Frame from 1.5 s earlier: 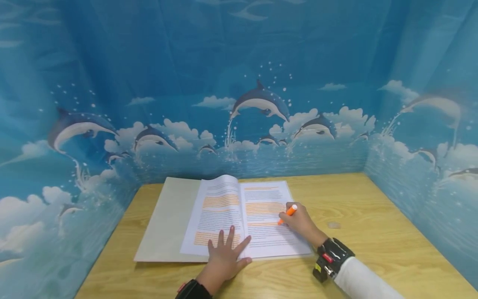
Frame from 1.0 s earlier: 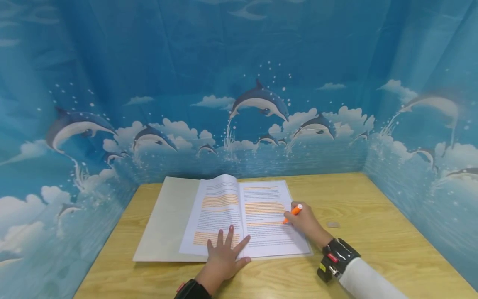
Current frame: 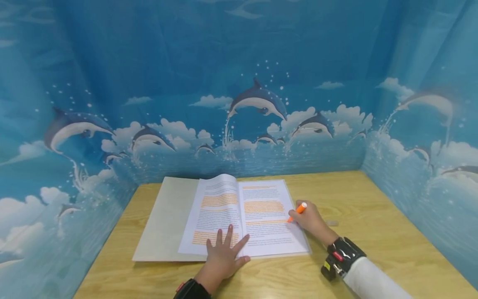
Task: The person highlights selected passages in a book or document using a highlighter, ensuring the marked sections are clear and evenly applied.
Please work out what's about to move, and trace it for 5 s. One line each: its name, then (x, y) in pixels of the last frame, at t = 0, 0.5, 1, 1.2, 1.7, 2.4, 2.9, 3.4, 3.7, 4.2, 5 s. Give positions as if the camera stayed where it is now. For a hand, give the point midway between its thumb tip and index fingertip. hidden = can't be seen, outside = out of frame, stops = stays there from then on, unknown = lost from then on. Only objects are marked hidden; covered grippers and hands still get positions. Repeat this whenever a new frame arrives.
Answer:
orange highlighter: (299, 211) (288, 207) (268, 211) (260, 213) (255, 214) (254, 214) (256, 213) (261, 212) (264, 212) (271, 211) (280, 211)
right hand: (295, 214) (283, 210) (263, 214) (256, 216) (251, 216) (251, 217) (252, 216) (257, 216) (260, 215) (266, 215) (276, 214)

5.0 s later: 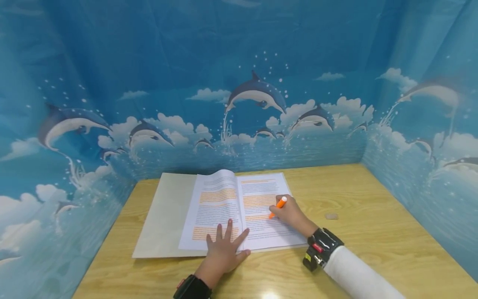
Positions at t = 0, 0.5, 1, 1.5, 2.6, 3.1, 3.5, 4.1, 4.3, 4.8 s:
orange highlighter: (279, 206) (285, 206) (291, 205) (296, 205) (290, 206) (261, 206) (255, 210) stops
right hand: (276, 209) (281, 209) (287, 208) (292, 208) (285, 207) (256, 210) (250, 213) stops

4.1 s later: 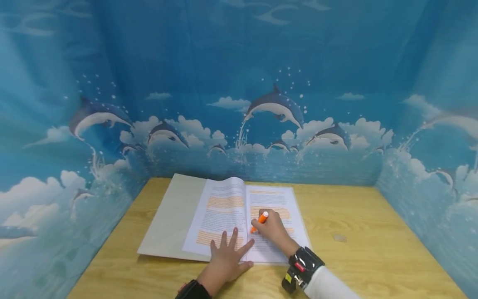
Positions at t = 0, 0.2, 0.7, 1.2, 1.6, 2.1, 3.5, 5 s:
orange highlighter: (261, 221) (261, 222) (262, 222) (263, 222) (266, 222) (268, 221) (277, 222) (289, 221)
right hand: (256, 223) (256, 224) (257, 225) (258, 225) (261, 224) (264, 224) (273, 224) (285, 224)

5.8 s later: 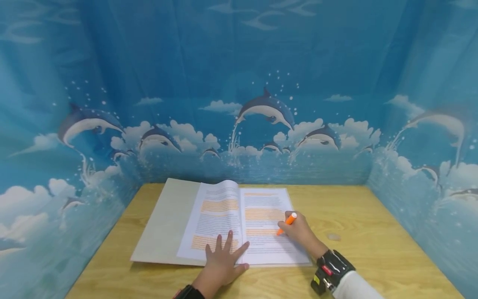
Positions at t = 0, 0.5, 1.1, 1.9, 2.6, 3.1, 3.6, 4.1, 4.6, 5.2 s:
orange highlighter: (288, 222) (293, 223) (298, 222) (298, 223) (295, 219) (281, 221) (262, 224) (260, 224) stops
right hand: (284, 225) (290, 225) (294, 225) (295, 225) (291, 222) (275, 223) (256, 227) stops

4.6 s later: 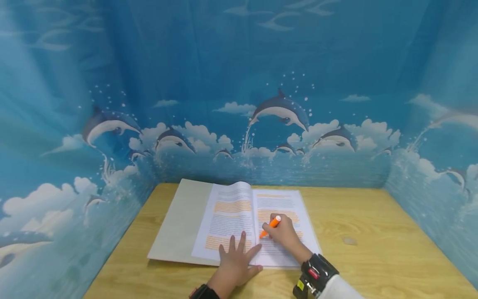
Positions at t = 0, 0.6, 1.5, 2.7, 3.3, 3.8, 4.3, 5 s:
orange highlighter: (272, 226) (271, 226) (273, 225) (279, 226) (283, 227) (286, 228) (291, 228) (299, 228)
right hand: (267, 228) (266, 229) (269, 228) (274, 228) (279, 231) (283, 231) (288, 232) (296, 232)

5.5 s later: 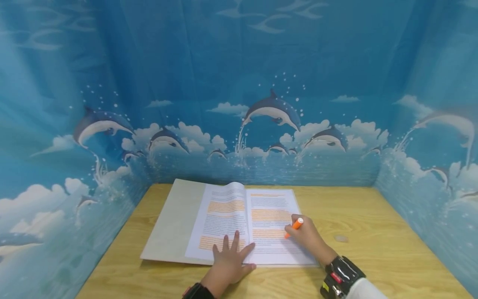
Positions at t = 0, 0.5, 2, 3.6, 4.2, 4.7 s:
orange highlighter: (296, 227) (301, 226) (307, 224) (264, 227) stops
right hand: (292, 230) (296, 230) (302, 227) (260, 230) stops

